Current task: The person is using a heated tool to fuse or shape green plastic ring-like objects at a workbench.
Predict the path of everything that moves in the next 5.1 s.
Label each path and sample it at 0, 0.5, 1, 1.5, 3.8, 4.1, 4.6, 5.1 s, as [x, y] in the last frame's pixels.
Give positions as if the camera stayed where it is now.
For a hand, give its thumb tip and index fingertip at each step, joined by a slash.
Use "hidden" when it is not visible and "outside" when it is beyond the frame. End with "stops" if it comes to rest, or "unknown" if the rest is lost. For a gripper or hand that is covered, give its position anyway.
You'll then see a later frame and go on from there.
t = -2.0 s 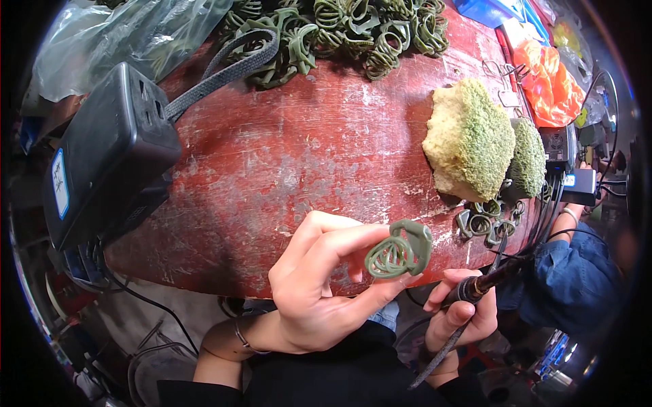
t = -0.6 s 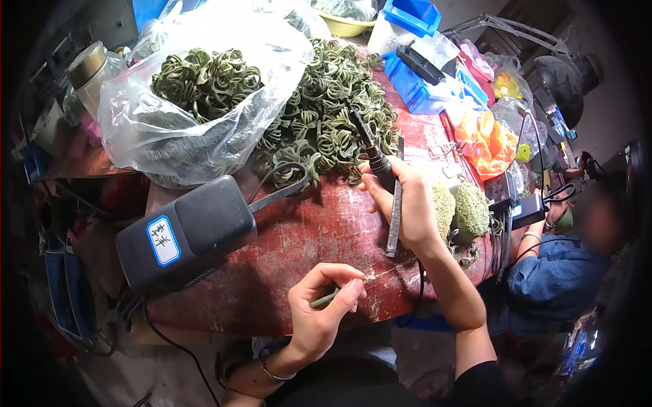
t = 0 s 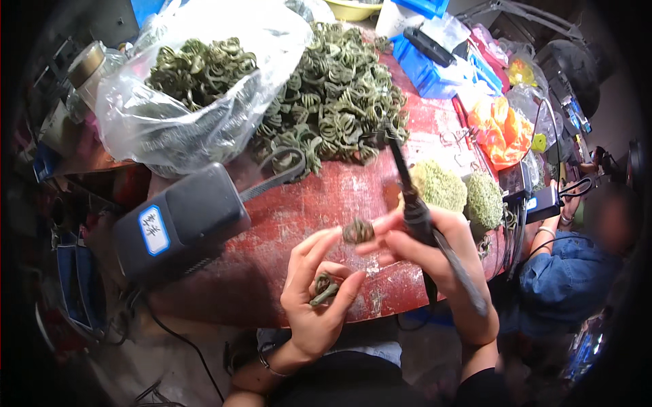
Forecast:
green plastic ring: [324, 291] [338, 301] [339, 300] [336, 296] stops
green plastic ring: [358, 232] [379, 271] [378, 271] [372, 267] stops
black soldering iron: [411, 198] [465, 253] [474, 265] [423, 298] [406, 297] [417, 295] [408, 295] [407, 295]
scalpel with long wrapped handle: [455, 267] [460, 292] [474, 301] [444, 315] [439, 313] stops
left hand: [354, 273]/[340, 238] [386, 295]/[372, 254] [385, 296]/[368, 257] [375, 289]/[361, 251] [370, 285]/[359, 247] stops
right hand: [388, 232]/[381, 226] [429, 277]/[419, 272] [462, 276]/[462, 265] [407, 317]/[423, 296] [394, 316]/[416, 294] stops

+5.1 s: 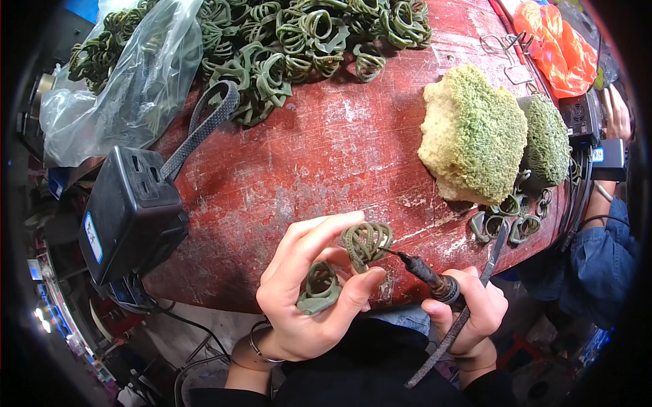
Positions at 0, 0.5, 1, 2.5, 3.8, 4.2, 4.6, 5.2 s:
green plastic ring: [319, 288] [319, 288] [323, 291] [339, 306] [318, 298] [321, 301] [322, 297] [324, 291]
green plastic ring: [367, 244] [368, 244] [378, 246] [409, 275] [361, 256] stops
black soldering iron: [431, 278] [454, 277] [457, 275] [490, 294] [435, 288] [437, 288] [431, 289] [422, 286]
scalpel with long wrapped handle: [468, 309] [473, 311] [474, 308] [466, 328] [461, 318] stops
left hand: [374, 271]/[352, 217] [376, 272]/[352, 220] [377, 271]/[359, 217] [395, 295]/[395, 237] [362, 271]/[355, 222] [364, 276]/[357, 228] [369, 276]/[350, 232] [345, 274]/[350, 233]
right hand: [409, 304]/[444, 277] [420, 302]/[447, 277] [424, 301]/[445, 276] [408, 299]/[428, 275] [407, 312]/[433, 284] [408, 311]/[433, 288] [407, 311]/[433, 288] [402, 307]/[431, 287]

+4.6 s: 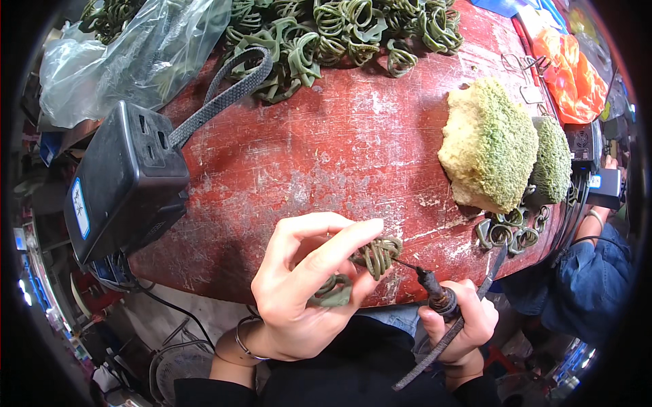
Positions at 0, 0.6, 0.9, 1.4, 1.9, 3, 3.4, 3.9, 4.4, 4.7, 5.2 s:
green plastic ring: [332, 291] [334, 286] [335, 286] [331, 286] [328, 285] [332, 278] [335, 278] [335, 278] [333, 278] stops
left hand: [379, 273]/[369, 226] [354, 269]/[371, 226] [355, 268]/[372, 226] [367, 267]/[366, 227] [364, 268]/[367, 226] [389, 276]/[369, 220] [388, 275]/[372, 222] [388, 275]/[372, 221] [387, 275]/[369, 220] [386, 279]/[366, 224] [382, 274]/[369, 222]

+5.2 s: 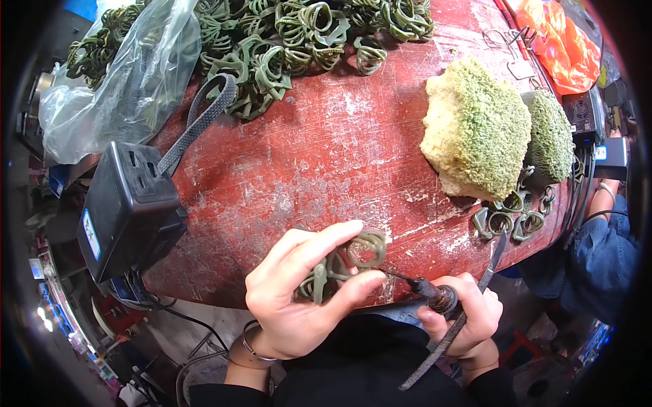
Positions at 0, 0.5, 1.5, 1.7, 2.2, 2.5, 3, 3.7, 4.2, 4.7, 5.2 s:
green plastic ring: [319, 281] [309, 282] [314, 291] [314, 291] [316, 290] [318, 289] [315, 289] [314, 288] [307, 286] [332, 292] [353, 314]
green plastic ring: [365, 250] [365, 249] [359, 249] [360, 248] [362, 248] [363, 247] [362, 248] [363, 248] [363, 247] [395, 276] [408, 318]
black soldering iron: [432, 293] [518, 221] [427, 281] [428, 281] [427, 280] [436, 281] [431, 280] [506, 272] [533, 210] [498, 278] [500, 320]
scalpel with long wrapped handle: [465, 315] [511, 289] [460, 315] [460, 315] [460, 315] [462, 315] [462, 315] [494, 315] [520, 286] [477, 332] [471, 357]
left hand: [373, 274]/[352, 224] [351, 268]/[332, 247] [332, 270]/[327, 255] [335, 271]/[328, 256] [337, 271]/[330, 255] [337, 270]/[332, 252] [331, 270]/[328, 254] [342, 267]/[330, 250] [347, 266]/[331, 246] [376, 285]/[378, 254] [394, 311]/[408, 272]
right hand: [403, 313]/[433, 285] [497, 249]/[513, 243] [408, 304]/[442, 284] [408, 304]/[439, 284] [406, 303]/[438, 283] [407, 305]/[442, 284] [407, 304]/[440, 284] [469, 290]/[485, 273] [513, 237]/[515, 241] [418, 321]/[442, 264] [418, 334]/[432, 302]

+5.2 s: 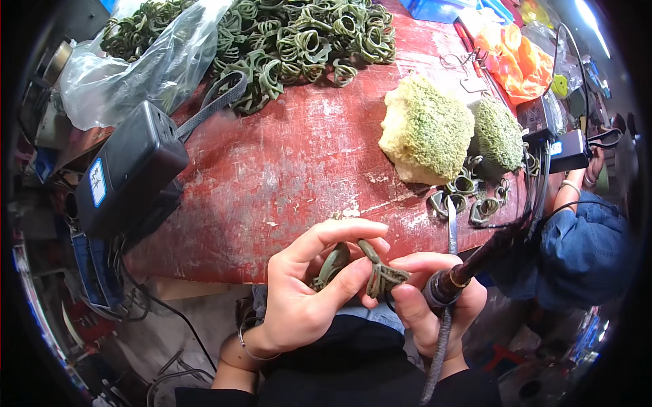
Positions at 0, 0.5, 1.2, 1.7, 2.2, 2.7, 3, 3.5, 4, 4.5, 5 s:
green plastic ring: [330, 268] [331, 325] [334, 368] [344, 377] [366, 392] [401, 363] [404, 361] [384, 341] [347, 345] [335, 332] [334, 312]
green plastic ring: [380, 273] [377, 312] [378, 370] [383, 379] [400, 376] [445, 347] [453, 340] [430, 321] [383, 332] [369, 329] [368, 314]
black soldering iron: [467, 271] [464, 309] [461, 373] [461, 382] [487, 369] [511, 339] [513, 327] [485, 313] [470, 253] [495, 293] [509, 328]
scalpel with long wrapped handle: [447, 310] [438, 349] [430, 399] [433, 406] [458, 397] [484, 373] [484, 367] [464, 361] [470, 296] [485, 312] [479, 326]
left hand: [367, 264]/[375, 226] [370, 319]/[394, 282] [368, 374]/[394, 355] [377, 382]/[408, 354] [401, 376]/[427, 339] [427, 366]/[438, 323] [427, 364]/[442, 320] [421, 340]/[424, 301] [374, 332]/[401, 298] [366, 326]/[375, 291] [364, 312]/[383, 286]
right hand: [391, 291]/[400, 260] [386, 339]/[398, 314] [390, 381]/[390, 360] [398, 390]/[398, 369] [432, 381]/[423, 368] [461, 360]/[461, 349] [462, 350]/[458, 350] [439, 333]/[434, 322] [435, 284]/[417, 288] [445, 297]/[430, 271] [443, 332]/[425, 299]

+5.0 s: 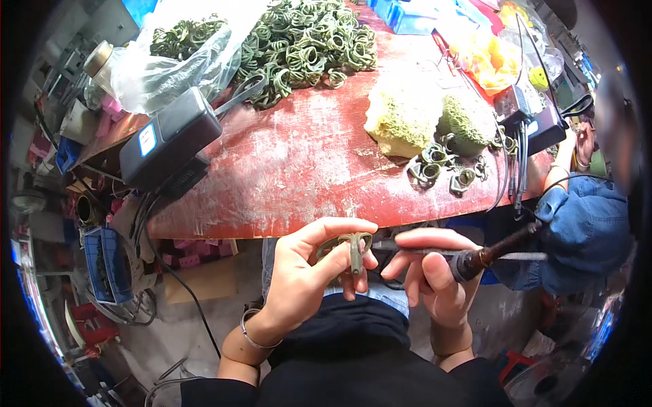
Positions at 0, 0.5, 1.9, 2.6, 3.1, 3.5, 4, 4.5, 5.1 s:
green plastic ring: [328, 249] [326, 216] [321, 207] [324, 202] [315, 200] stops
green plastic ring: [358, 251] [353, 219] [349, 207] [349, 207] [334, 195] [335, 192] stops
black soldering iron: [489, 254] [464, 222] [456, 221] [508, 195] [478, 169] [488, 176] [402, 214] stops
scalpel with long wrapped handle: [458, 254] [432, 216] [434, 209] [503, 196] [485, 217] [491, 224] [426, 243] [425, 240] [425, 238]
left hand: [352, 245]/[369, 228] [354, 207]/[359, 199] [340, 203]/[355, 195] [341, 200]/[354, 191] [346, 185]/[350, 184] [344, 189]/[348, 178] [343, 189]/[340, 174] unknown
right hand: [423, 257]/[404, 233] [401, 221]/[398, 210] [386, 212]/[386, 203] [468, 184]/[479, 180] [467, 187]/[486, 180] [474, 189]/[487, 186] [382, 236]/[405, 224] stops

